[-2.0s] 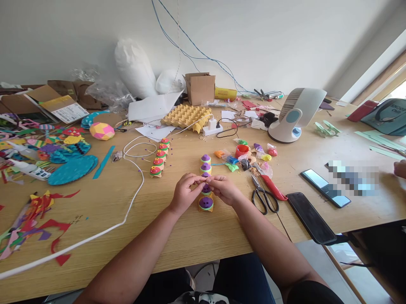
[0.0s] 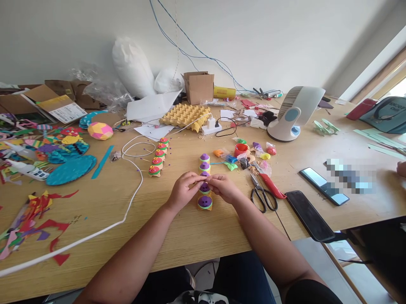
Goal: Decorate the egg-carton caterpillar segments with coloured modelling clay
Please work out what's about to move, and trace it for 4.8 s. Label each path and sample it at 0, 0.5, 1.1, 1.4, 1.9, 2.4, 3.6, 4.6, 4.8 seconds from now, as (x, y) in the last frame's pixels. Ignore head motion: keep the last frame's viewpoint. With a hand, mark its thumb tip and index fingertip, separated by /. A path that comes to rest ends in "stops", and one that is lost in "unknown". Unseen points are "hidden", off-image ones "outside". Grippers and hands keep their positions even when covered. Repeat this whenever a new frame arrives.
tiny black clay strip: hidden hidden hidden hidden (204, 179) (204, 180) (210, 165) hidden hidden
left hand: (202, 182)/(207, 178) (201, 181)/(205, 179) (202, 182)/(205, 179) (201, 182)/(205, 179) (202, 182)/(204, 180) (202, 181)/(204, 180) (198, 174)/(199, 172) (198, 164)/(204, 160) (199, 166)/(205, 160)
right hand: (206, 180)/(207, 185) (205, 179)/(206, 184) (205, 180)/(205, 183) (205, 180)/(204, 183) (204, 180)/(205, 183) (205, 179)/(206, 183) (208, 164)/(210, 167) stops

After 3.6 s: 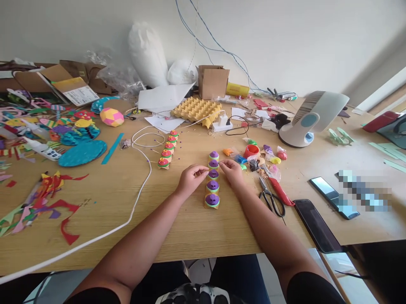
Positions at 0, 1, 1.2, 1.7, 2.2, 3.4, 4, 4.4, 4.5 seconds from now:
left hand: (207, 172)/(208, 170) (208, 161)/(214, 158) stops

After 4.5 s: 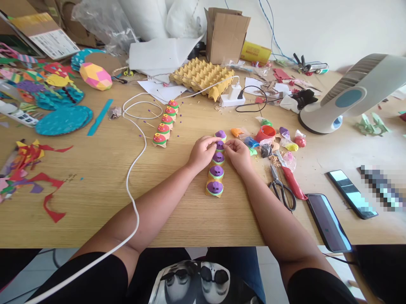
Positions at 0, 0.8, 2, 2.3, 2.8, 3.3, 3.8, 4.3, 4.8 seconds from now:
thin blue sculpting tool: hidden hidden (234, 140) (235, 141) (226, 151) (226, 150) (236, 144) stops
right hand: (223, 145)/(225, 147) (223, 145)/(225, 147) (232, 144)/(233, 148) (233, 144)/(237, 151) (227, 155)/(232, 161) (228, 154)/(232, 161) (234, 141)/(238, 145) stops

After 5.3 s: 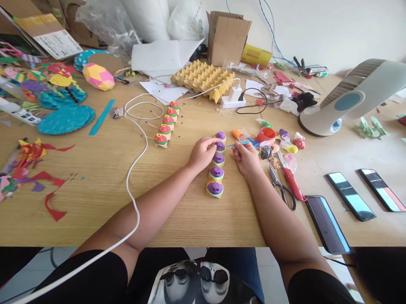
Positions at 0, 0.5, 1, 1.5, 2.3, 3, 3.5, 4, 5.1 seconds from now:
left hand: (214, 146)/(222, 141) (214, 146)/(221, 141) (214, 145)/(221, 140) (212, 142)/(217, 137) (224, 149)/(226, 145) (225, 151)/(226, 149) (225, 147)/(223, 147) (228, 149)/(228, 148) (205, 135)/(207, 131)
right hand: (234, 142)/(238, 145) (234, 142)/(238, 145) (236, 142)/(241, 146) (257, 132)/(246, 136) (262, 136)/(236, 130) (260, 139)/(234, 128) (231, 150)/(225, 138) (230, 148)/(230, 152) (236, 145)/(234, 153)

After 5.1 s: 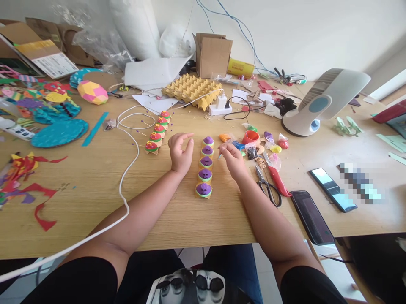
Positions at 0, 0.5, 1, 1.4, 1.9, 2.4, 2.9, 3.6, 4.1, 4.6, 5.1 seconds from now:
left hand: (192, 139)/(193, 135) (192, 140)/(194, 136) (195, 141)/(198, 138) (196, 142)/(200, 139) (205, 146)/(207, 144) (213, 152)/(212, 152) (210, 150)/(210, 149) (212, 150)/(211, 151) stops

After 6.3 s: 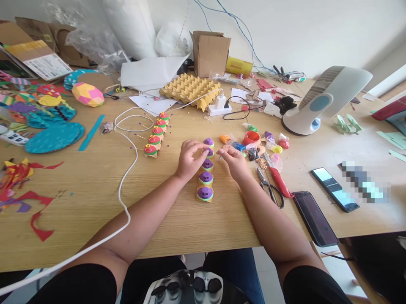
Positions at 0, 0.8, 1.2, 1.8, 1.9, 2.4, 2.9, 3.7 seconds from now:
left hand: (207, 150)/(210, 148) (212, 153)/(213, 151) stops

